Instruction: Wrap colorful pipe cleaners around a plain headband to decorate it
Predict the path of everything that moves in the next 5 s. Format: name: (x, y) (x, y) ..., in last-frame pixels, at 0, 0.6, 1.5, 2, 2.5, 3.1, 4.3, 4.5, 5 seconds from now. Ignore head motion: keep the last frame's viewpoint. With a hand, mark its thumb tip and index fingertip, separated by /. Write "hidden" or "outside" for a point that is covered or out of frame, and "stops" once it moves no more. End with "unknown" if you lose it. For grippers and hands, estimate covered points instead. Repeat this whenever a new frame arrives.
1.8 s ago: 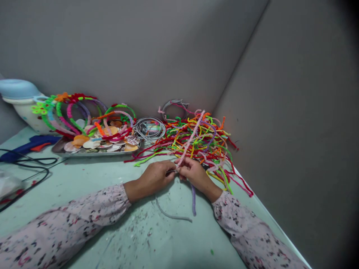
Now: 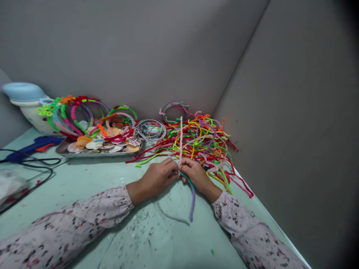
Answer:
light pink pipe cleaner: (181, 140) (181, 142) (185, 138) (191, 137) (195, 138) (193, 138) (195, 137) (198, 138) (200, 139)

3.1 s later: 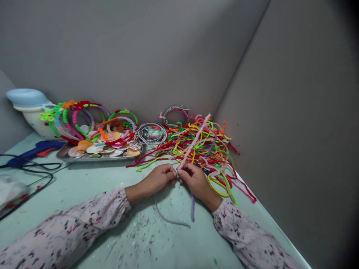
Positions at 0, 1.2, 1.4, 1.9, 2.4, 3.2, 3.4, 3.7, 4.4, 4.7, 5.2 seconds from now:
light pink pipe cleaner: (194, 142) (195, 141) (199, 142) (201, 143) (195, 142) (185, 147) (186, 137) (167, 150) (169, 153) (170, 154) (203, 145)

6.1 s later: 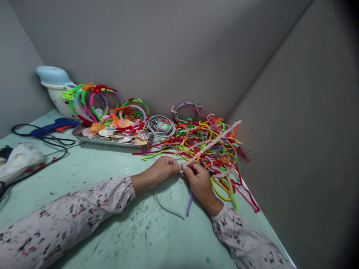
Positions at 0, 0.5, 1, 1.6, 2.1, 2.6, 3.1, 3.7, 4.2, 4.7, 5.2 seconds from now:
light pink pipe cleaner: (212, 143) (213, 147) (206, 140) (187, 150) (183, 154) (178, 161) (175, 163) (155, 209) (155, 203) stops
right hand: (185, 166)/(182, 167) (185, 168)/(181, 171) (184, 170)/(182, 165) (183, 171)/(180, 169) stops

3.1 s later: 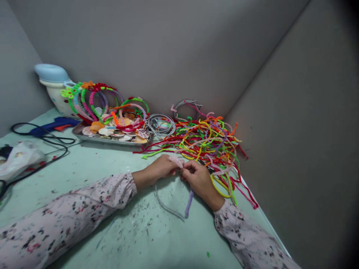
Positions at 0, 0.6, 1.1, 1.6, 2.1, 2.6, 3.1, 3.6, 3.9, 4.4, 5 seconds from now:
light pink pipe cleaner: (176, 161) (156, 206) (156, 200) (156, 202) (157, 202) stops
left hand: (183, 164)/(177, 172) (181, 168)/(176, 174) (179, 169)/(179, 172) (176, 168)/(176, 170) (176, 167)/(177, 169) (178, 168)/(178, 170) (179, 168)/(178, 169) (181, 165)/(183, 164) (179, 165)/(181, 166) stops

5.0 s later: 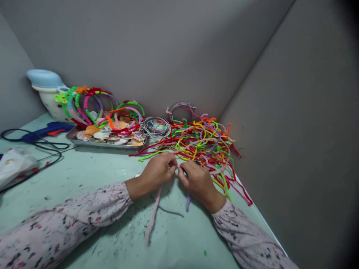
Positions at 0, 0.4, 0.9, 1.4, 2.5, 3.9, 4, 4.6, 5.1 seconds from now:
gray headband partly wrapped in purple and teal: (178, 167) (180, 161) (184, 159) (186, 159) (187, 161) (182, 160) (182, 160) (180, 165) (178, 169)
light pink pipe cleaner: (156, 203) (157, 193) (162, 194) (171, 150) (172, 137) (161, 131) (161, 131) (159, 137) (163, 140)
left hand: (174, 167)/(177, 168) (180, 165)/(180, 160) (181, 157)/(183, 155) (184, 154)/(184, 163) (185, 159)/(187, 161) (181, 161)/(182, 161) (180, 161)/(181, 162) (177, 165)/(180, 166) (175, 170)/(176, 172)
right hand: (181, 170)/(181, 171) (186, 165)/(185, 168) (190, 164)/(187, 165) (191, 164)/(188, 166) (191, 165)/(188, 161) (185, 163)/(183, 161) (185, 163)/(183, 161) (182, 165)/(180, 167) (179, 169)/(179, 169)

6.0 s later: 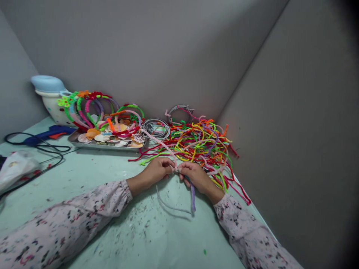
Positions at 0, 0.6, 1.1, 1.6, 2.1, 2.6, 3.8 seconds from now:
light pink pipe cleaner: (160, 143) (156, 151) (155, 154) (157, 153) (154, 169) (154, 173) (154, 207)
left hand: (175, 170)/(176, 170) (174, 172)/(176, 172) (176, 170)/(176, 172) (176, 169)/(172, 174) (175, 171)/(169, 177) (173, 174)/(168, 179) (174, 175)/(171, 178)

